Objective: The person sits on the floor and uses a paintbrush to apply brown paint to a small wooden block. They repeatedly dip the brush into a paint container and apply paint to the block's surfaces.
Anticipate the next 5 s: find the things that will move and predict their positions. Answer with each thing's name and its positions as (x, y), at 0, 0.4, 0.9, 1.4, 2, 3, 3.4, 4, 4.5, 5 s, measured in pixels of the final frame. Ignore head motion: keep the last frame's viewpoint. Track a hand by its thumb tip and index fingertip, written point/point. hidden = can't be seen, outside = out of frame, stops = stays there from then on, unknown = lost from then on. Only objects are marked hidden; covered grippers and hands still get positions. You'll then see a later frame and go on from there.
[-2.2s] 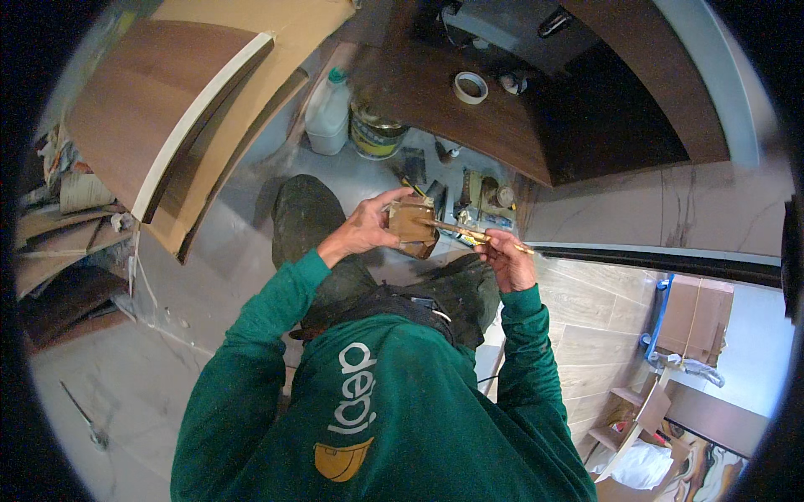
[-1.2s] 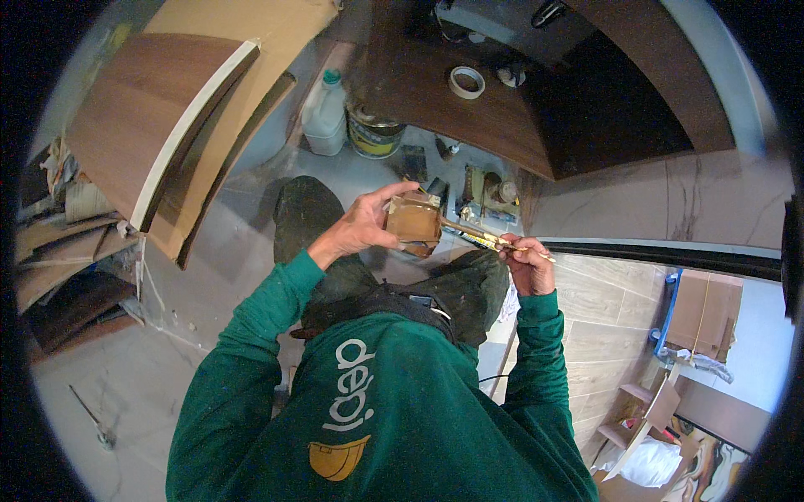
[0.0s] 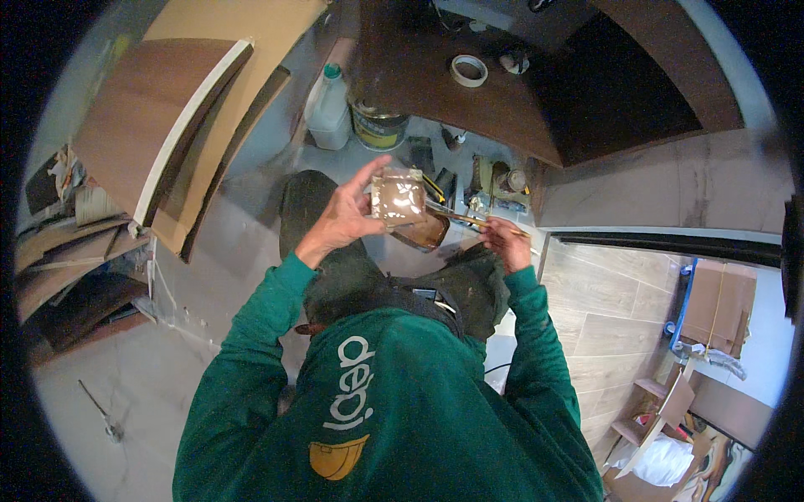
small square wooden block with taped edges: (398, 197) (318, 217) (308, 221) (337, 203) (384, 202) (412, 207) (413, 210) (416, 206) stops
wooden-handled paintbrush: (475, 222) (424, 207) (420, 208) (433, 227) (471, 220) (490, 217) (499, 231) (504, 235) (499, 228) (489, 221)
left hand: (387, 225)/(391, 159) (311, 251)/(294, 176) (301, 255)/(281, 183) (337, 233)/(315, 174) (378, 224)/(375, 175) (397, 231)/(408, 174) (396, 237)/(411, 173) (400, 235)/(414, 170) stops
right hand: (498, 223)/(489, 218) (415, 204)/(416, 200) (417, 206)/(419, 204) (451, 216)/(443, 221) (510, 217)/(494, 221) (529, 225)/(514, 217) (533, 240)/(522, 232) (538, 251)/(529, 237) (538, 242)/(525, 230) (530, 226)/(513, 224)

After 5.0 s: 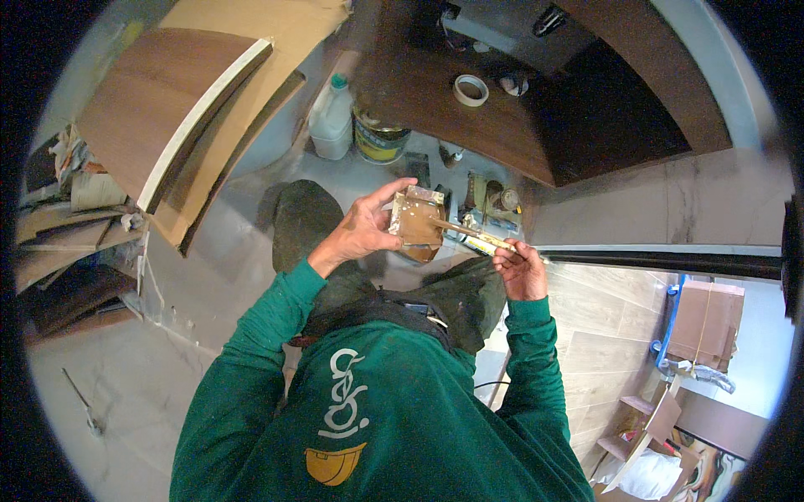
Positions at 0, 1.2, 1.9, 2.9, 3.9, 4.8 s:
small square wooden block with taped edges: (418, 217) (307, 224) (362, 203) (412, 215) (431, 210) (423, 201)
wooden-handled paintbrush: (484, 237) (440, 241) (456, 241) (495, 238) (501, 248) (520, 244)
left hand: (402, 244)/(414, 180) (310, 253)/(280, 193) (356, 227)/(349, 177) (398, 241)/(405, 184) (415, 237)/(423, 178) (406, 228)/(413, 167)
right hand: (523, 243)/(507, 240) (436, 232)/(440, 237) (475, 235)/(465, 243) (531, 238)/(515, 243) (524, 268)/(521, 251) (558, 260)/(545, 248)

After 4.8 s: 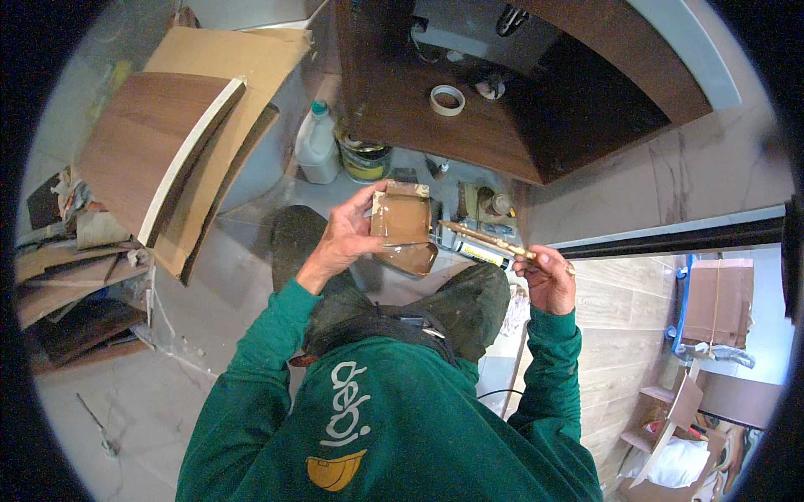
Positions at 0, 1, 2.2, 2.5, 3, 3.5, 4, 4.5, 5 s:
small square wooden block with taped edges: (402, 215) (382, 211) (393, 243) (379, 219) (328, 241) (315, 241) (325, 231) (331, 223) (331, 208)
wooden-handled paintbrush: (505, 246) (493, 229) (377, 212) (360, 185) (326, 222) (314, 218) (325, 209) (337, 202) (338, 186)
rectangular tray of brown paint: (408, 257) (408, 257) (408, 257) (408, 257) (404, 252) (402, 252) (405, 256) (459, 226) (470, 188)
left hand: (388, 242)/(390, 182) (370, 240)/(366, 177) (373, 269)/(381, 207) (366, 251)/(364, 187) (328, 274)/(309, 209) (316, 268)/(289, 207) (324, 264)/(301, 198) (333, 252)/(310, 193) (334, 230)/(307, 173)
right hand: (546, 257)/(531, 246) (531, 230)/(513, 232) (436, 222)/(413, 217) (453, 236)/(448, 236) (426, 244)/(422, 258) (419, 244)/(410, 262) (422, 238)/(413, 257) (487, 228)/(467, 241) (487, 212)/(459, 209)

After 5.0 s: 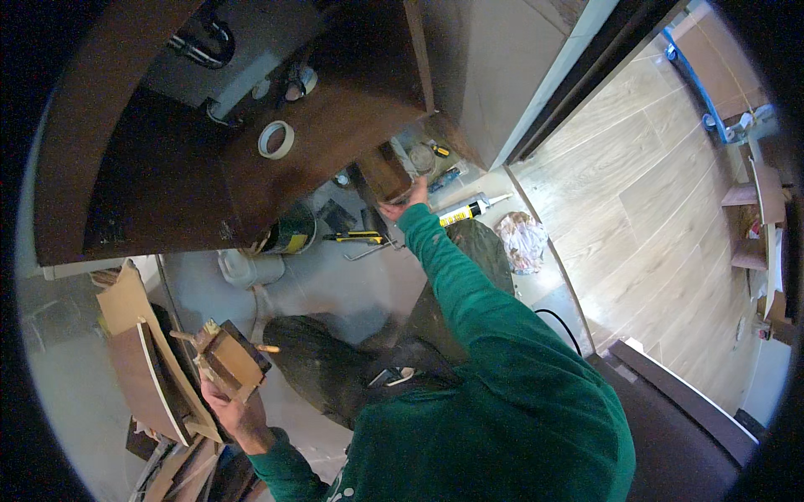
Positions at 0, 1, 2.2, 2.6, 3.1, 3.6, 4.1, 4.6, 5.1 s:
small square wooden block with taped edges: (234, 360) (230, 399) (247, 385) (249, 384) (245, 373) (257, 370) (254, 371) (293, 308) (310, 304)
wooden-handled paintbrush: (225, 343) (223, 378) (235, 365) (237, 365) (233, 355) (243, 349) (241, 351) (267, 286) (290, 275)
rectangular tray of brown paint: (381, 173) (383, 156) stops
small round jar lid, yellow inside: (422, 156) (422, 156) (423, 163) (422, 164) (430, 176) (418, 194) (406, 190) stops
left hand: (239, 381)/(207, 349) (233, 419)/(203, 396) (256, 408)/(216, 379) (260, 400)/(217, 380) (259, 396)/(217, 361) (265, 395)/(225, 358) (267, 389)/(222, 360) (295, 350)/(265, 278) (310, 353)/(291, 269)
right hand: (421, 174)/(402, 190) (383, 178)/(394, 167) (423, 177)/(432, 155) (423, 175)/(430, 146) (433, 176)/(432, 170) (427, 203)/(426, 199) (431, 204)/(434, 193) (424, 240)/(420, 236) (352, 269)/(334, 267)

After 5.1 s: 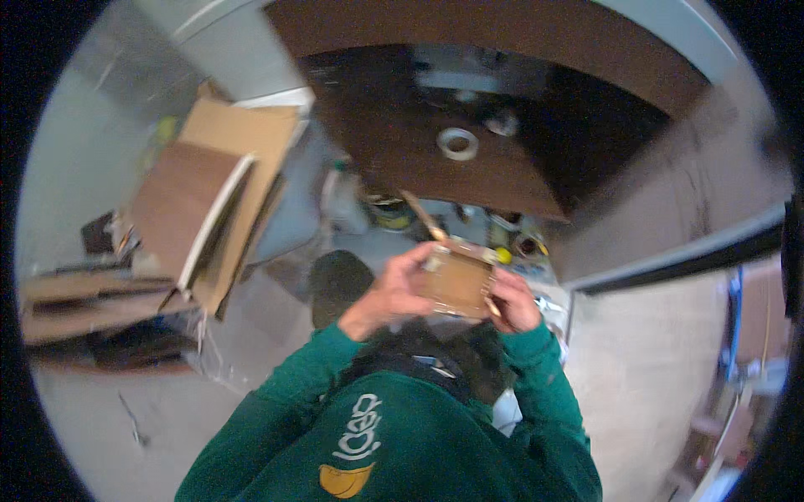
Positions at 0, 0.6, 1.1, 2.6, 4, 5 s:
small square wooden block with taped edges: (457, 280) (438, 287) (377, 294) (371, 299) (453, 249) (438, 254)
wooden-handled paintbrush: (447, 248) (445, 245) (552, 277) (544, 252) (563, 288) (526, 290)
left hand: (437, 312)/(452, 246) (416, 317)/(435, 247) (367, 316)/(371, 264) (361, 322)/(356, 271) (435, 280)/(440, 206) (415, 289)/(432, 213)
right hand: (486, 280)/(470, 268) (483, 293)/(474, 273) (558, 288)/(561, 285) (543, 250)/(546, 249) (649, 309)/(628, 303) (578, 317)/(567, 306)

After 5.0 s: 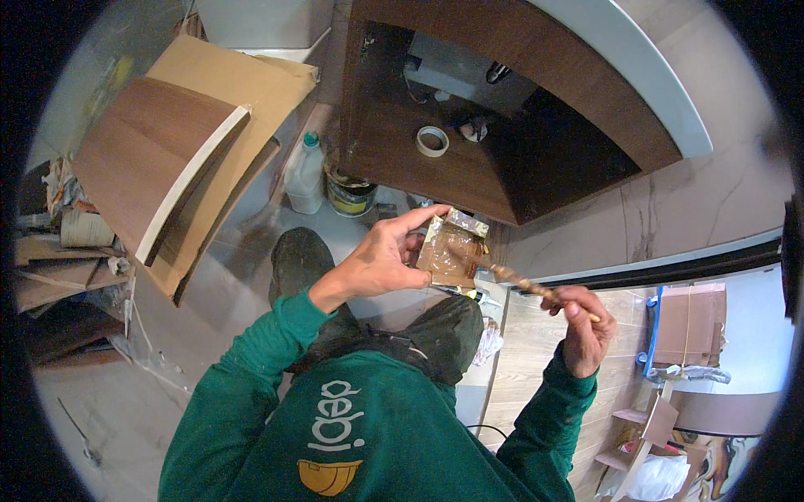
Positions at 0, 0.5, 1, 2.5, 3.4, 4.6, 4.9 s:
right hand: (570, 307)/(559, 299) (566, 312)/(558, 303) (561, 313)/(552, 305) (564, 318)/(554, 309) (599, 327)/(587, 317) (576, 302)/(558, 303) (586, 306)/(568, 308)

